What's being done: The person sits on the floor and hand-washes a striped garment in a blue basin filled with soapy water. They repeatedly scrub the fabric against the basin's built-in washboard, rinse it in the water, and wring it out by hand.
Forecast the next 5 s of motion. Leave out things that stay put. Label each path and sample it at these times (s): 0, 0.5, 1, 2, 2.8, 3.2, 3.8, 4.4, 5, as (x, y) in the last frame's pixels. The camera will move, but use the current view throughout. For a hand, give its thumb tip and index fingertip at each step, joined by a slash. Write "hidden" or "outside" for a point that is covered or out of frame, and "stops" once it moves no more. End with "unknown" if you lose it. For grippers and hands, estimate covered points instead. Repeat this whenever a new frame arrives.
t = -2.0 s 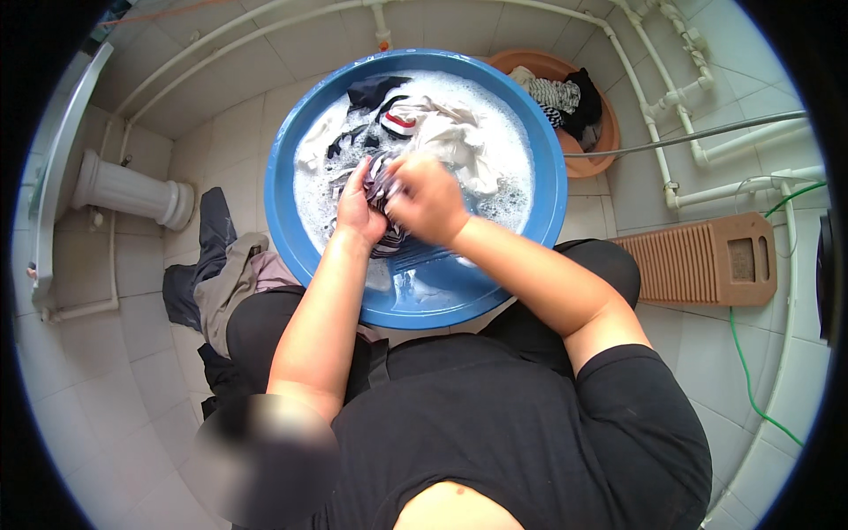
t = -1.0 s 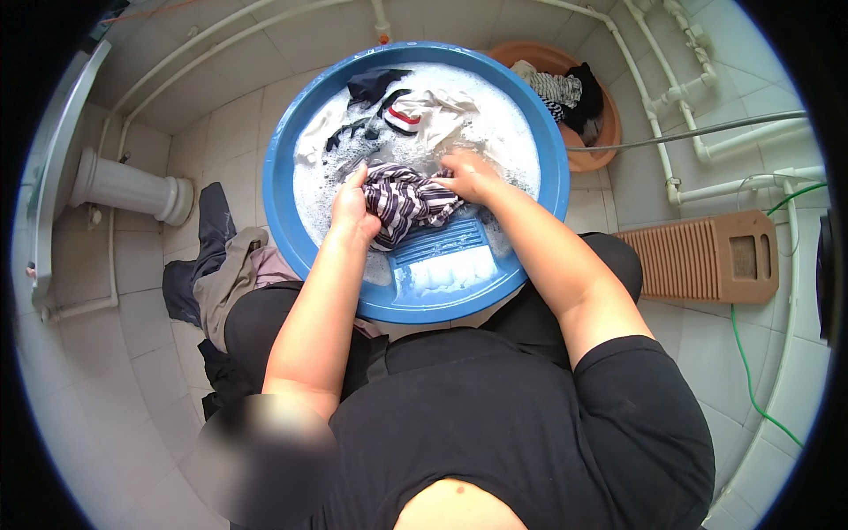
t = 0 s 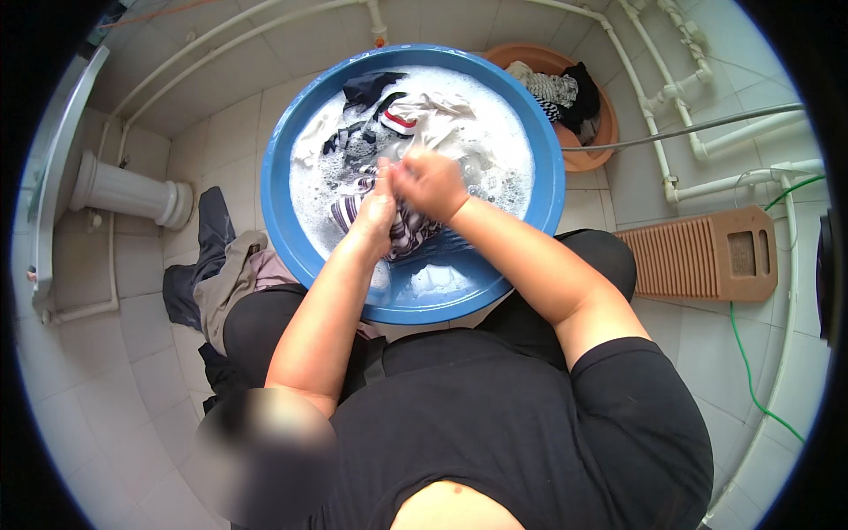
purple and white striped garment: (404, 223) (350, 160) (413, 209) (398, 205) (374, 194) (416, 197) (376, 195) (404, 204) (376, 186)
left hand: (393, 161)/(414, 182) (306, 142)/(338, 120) (386, 206)/(392, 178) (358, 169)/(380, 165) (383, 175)/(398, 178) (376, 160)/(396, 159) (375, 172)/(387, 171) (382, 167)/(403, 166) (370, 166)/(386, 161)
right hand: (390, 174)/(403, 172) (402, 193)/(396, 184) (404, 164)/(412, 166) (423, 185)/(438, 168) (371, 200)/(385, 196) (431, 159)/(449, 152) (363, 251)/(364, 230) (417, 160)/(432, 156) (356, 228)/(366, 210)

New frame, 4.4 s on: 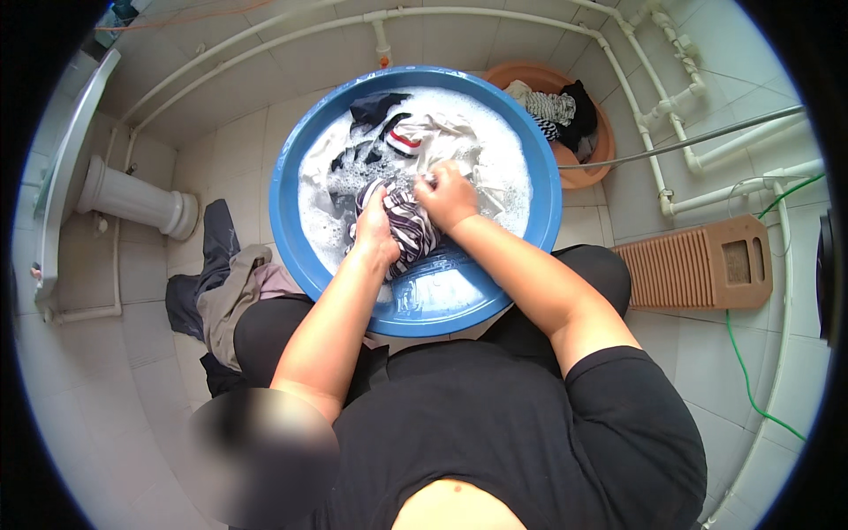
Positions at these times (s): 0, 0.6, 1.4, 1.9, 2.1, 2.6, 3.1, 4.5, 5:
purple and white striped garment: (405, 223) (379, 205) (419, 215) (396, 212) (395, 189) (403, 185) (434, 221) (433, 245) (427, 243)
left hand: (384, 187)/(404, 186) (372, 186)/(388, 180) (416, 201)/(379, 168) (366, 220)/(353, 201) (370, 188)/(370, 157) (327, 173)/(357, 150) (406, 206)/(393, 191) (415, 215)/(411, 219) (406, 209)/(401, 203)
right hand: (418, 180)/(432, 175) (360, 245)/(370, 228) (446, 165)/(455, 161) (436, 203)/(450, 193) (438, 176)/(436, 173) (458, 151)/(419, 157) (452, 174)/(445, 188) (425, 217)/(439, 207) (418, 213)/(435, 201)

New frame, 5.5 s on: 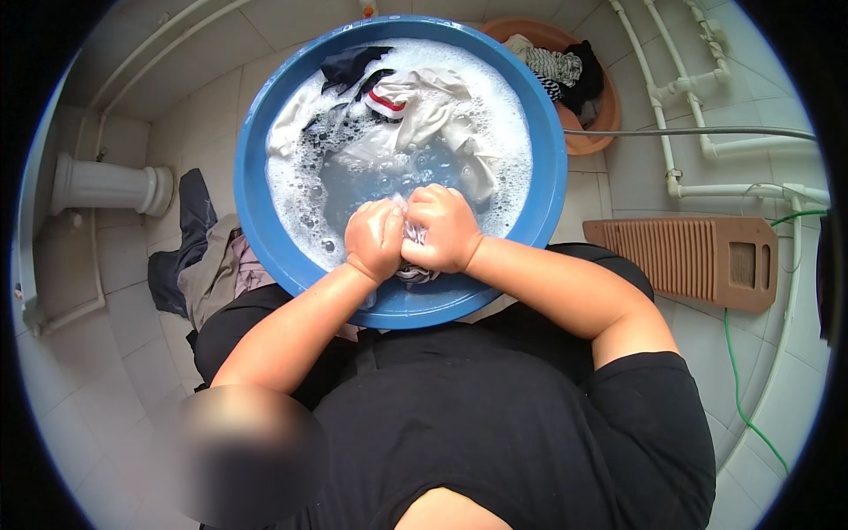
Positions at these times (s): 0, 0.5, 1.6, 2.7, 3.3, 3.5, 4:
purple and white striped garment: (413, 245) (411, 226) (370, 179) (414, 202) (392, 224) (371, 176) (386, 224)
left hand: (401, 211)/(403, 218) (392, 182)/(395, 193) (356, 218)/(329, 170) (395, 208)/(384, 198) (345, 142)/(373, 147) (353, 158)/(382, 156) (350, 163)/(374, 159)
right hand: (406, 239)/(412, 225) (402, 196)/(407, 192) (381, 162)/(374, 134) (426, 153)/(432, 137) (365, 168)/(369, 159) (332, 247)/(336, 225) (360, 183)/(368, 175)

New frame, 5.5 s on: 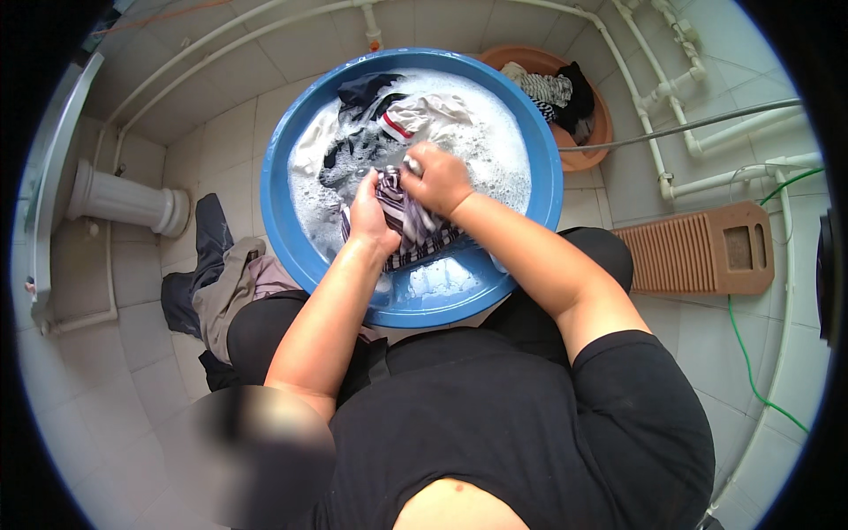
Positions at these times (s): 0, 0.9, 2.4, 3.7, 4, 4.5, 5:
purple and white striped garment: (408, 219) (407, 190) (377, 213) (395, 214) (355, 212) (369, 231) (401, 209)
left hand: (375, 170)/(396, 169) (376, 168)/(393, 163) (351, 159)/(383, 168) (371, 165)/(377, 164) (373, 171)/(396, 174) (380, 177)/(402, 178) (366, 192)/(347, 175)
right hand: (401, 171)/(408, 161) (362, 242)/(364, 222) (374, 221)/(365, 192) (419, 174)/(417, 153) (376, 237)/(377, 226) (390, 184)/(405, 187) (437, 178)/(434, 160)

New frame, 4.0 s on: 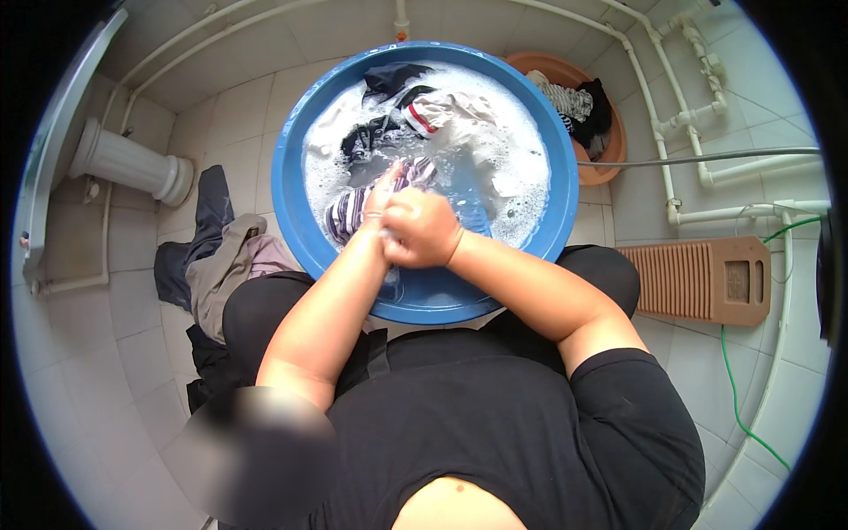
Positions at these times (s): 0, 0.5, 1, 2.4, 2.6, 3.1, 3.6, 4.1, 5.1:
purple and white striped garment: (371, 199) (381, 220) (413, 201) (408, 188) (374, 145) (420, 190) (402, 202) (414, 222) (389, 191)
left hand: (392, 160)/(415, 166) (399, 167)/(420, 171) (381, 180)/(363, 161) (388, 147)/(397, 144) (321, 117)/(352, 101) (370, 164)/(354, 148) (386, 151)/(399, 146) (400, 163)/(421, 165) (339, 139)/(376, 134)
right hand: (390, 227)/(392, 215) (410, 175)/(424, 180) (453, 175)/(453, 157) (444, 137)/(437, 132) (395, 205)/(389, 186) (453, 141)/(450, 142) (404, 178)/(413, 163) (394, 184)/(411, 182) (431, 200)/(420, 177)

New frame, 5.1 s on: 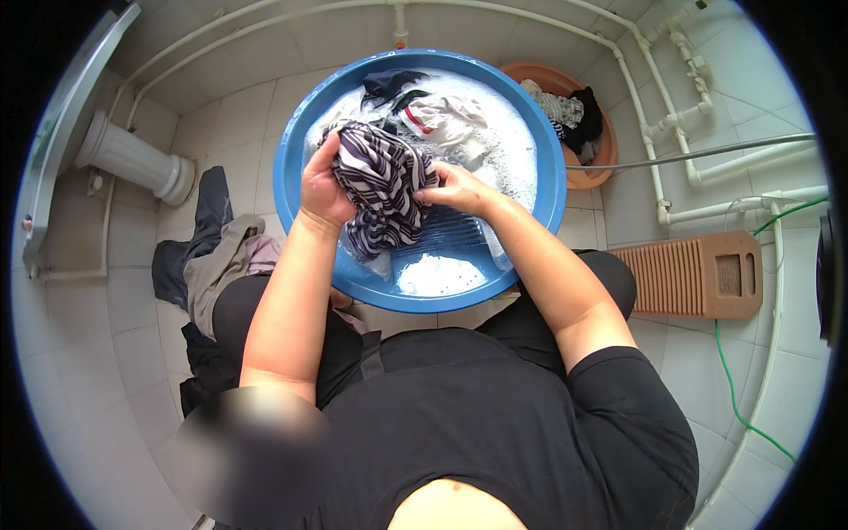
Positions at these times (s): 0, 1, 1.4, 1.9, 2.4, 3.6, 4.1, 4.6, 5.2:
purple and white striped garment: (383, 185) (391, 180) (404, 218) (418, 200) (421, 196) (398, 187) (410, 185) (409, 187) (410, 193)
left hand: (338, 134)/(372, 130) (380, 151)/(389, 149) (395, 164)/(407, 171) (385, 160)/(396, 155) (384, 160)/(401, 159) (376, 152)/(398, 158) (375, 134)/(411, 138) (367, 138)/(375, 135) (387, 156)/(397, 159)
right hand: (423, 195)/(413, 175) (371, 213)/(375, 194) (390, 181)/(402, 182) (433, 178)/(451, 167) (360, 215)/(367, 202) (378, 201)/(384, 180) (447, 150)/(458, 151) (436, 150)/(425, 155) (447, 168)/(447, 147)

